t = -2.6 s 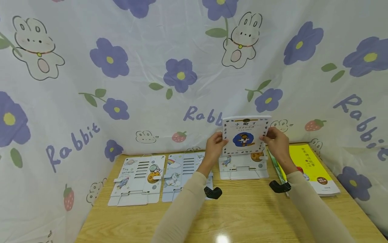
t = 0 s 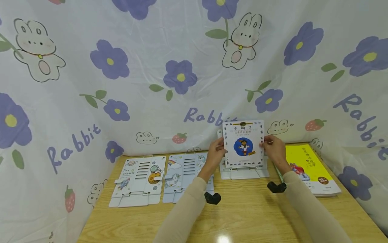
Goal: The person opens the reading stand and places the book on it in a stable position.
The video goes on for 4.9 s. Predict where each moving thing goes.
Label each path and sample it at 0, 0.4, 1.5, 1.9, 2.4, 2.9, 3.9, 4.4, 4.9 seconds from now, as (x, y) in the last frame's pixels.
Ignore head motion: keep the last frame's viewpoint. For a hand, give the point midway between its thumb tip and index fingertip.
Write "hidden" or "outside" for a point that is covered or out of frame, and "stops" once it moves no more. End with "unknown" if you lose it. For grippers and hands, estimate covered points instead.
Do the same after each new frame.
left hand: (219, 143) (218, 143) (226, 174) (226, 174) (224, 175) (224, 175) (191, 167) (174, 165) (167, 167)
right hand: (256, 141) (256, 140) (255, 140) (255, 141) (256, 142) (257, 143) (235, 156) (217, 167) (209, 171)

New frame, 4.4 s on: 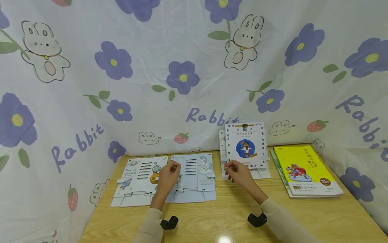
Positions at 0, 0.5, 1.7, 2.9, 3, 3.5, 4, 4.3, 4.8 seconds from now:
light blue unicorn reading stand: (190, 177) (190, 177) (191, 177) (190, 172) (191, 171) (190, 171) (190, 169) (189, 170) (187, 170)
left hand: (176, 165) (169, 167) (169, 163) (163, 158) (164, 157) (164, 155) (165, 151) stops
right hand: (219, 167) (211, 171) (208, 172) (209, 170) (209, 169) (210, 167) (208, 169) (206, 171) (203, 176)

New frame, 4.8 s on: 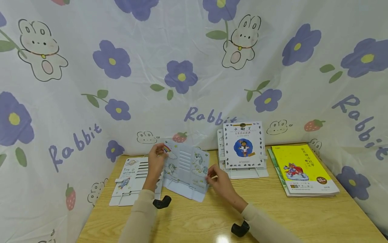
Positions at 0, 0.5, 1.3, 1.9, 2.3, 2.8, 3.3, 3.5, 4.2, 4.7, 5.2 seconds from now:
left hand: (161, 148) (160, 147) (162, 145) (163, 142) (167, 139) (176, 151) stops
right hand: (201, 175) (195, 181) (185, 187) (183, 189) (183, 189) (184, 188) (195, 171) (198, 166) (204, 159) (208, 162) (211, 161)

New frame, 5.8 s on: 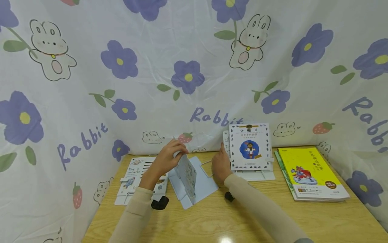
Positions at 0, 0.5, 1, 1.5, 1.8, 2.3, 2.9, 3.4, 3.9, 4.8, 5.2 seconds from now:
light blue unicorn reading stand: (187, 175) (186, 175) (187, 175) (186, 175) (186, 174) (187, 174) (189, 174) (193, 174) (195, 175) (195, 174) (192, 171)
left hand: (182, 153) (182, 153) (182, 153) (182, 153) (182, 153) (182, 152) (187, 151) (194, 150) (196, 151) (195, 149) (183, 141)
right hand: (214, 162) (213, 157) (208, 154) (203, 155) (200, 162) (198, 168) (196, 173) (197, 173) (200, 174) (200, 175) (202, 179)

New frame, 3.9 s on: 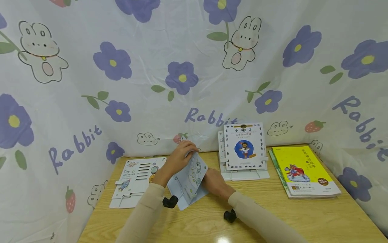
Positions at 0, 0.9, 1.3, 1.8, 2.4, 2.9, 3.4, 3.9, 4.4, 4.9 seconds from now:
light blue unicorn reading stand: (190, 175) (190, 174) (188, 172) (187, 172) (187, 172) (187, 172) (187, 171) (189, 170) (192, 168) (192, 165)
left hand: (191, 151) (191, 150) (178, 141) (172, 143) (173, 148) (173, 149) (173, 148) (173, 148) (172, 149) (170, 151)
right hand: (195, 175) (196, 176) (197, 180) (195, 188) (192, 189) (191, 188) (191, 188) (196, 184) (201, 180) (204, 174)

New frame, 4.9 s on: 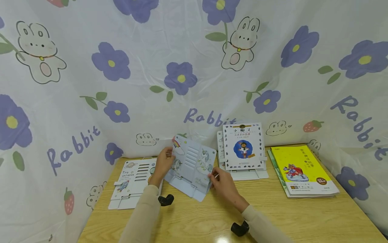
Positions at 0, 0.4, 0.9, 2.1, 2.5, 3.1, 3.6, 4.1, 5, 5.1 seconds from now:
light blue unicorn reading stand: (192, 165) (191, 163) (192, 160) (192, 155) stops
left hand: (169, 151) (168, 152) (167, 153) (167, 152) (167, 151) (167, 151) (166, 151) (172, 151) (225, 167) (231, 170)
right hand: (204, 174) (206, 169) (207, 163) (208, 154) (207, 153) (208, 154) (209, 152) (218, 153) (270, 157) (278, 159)

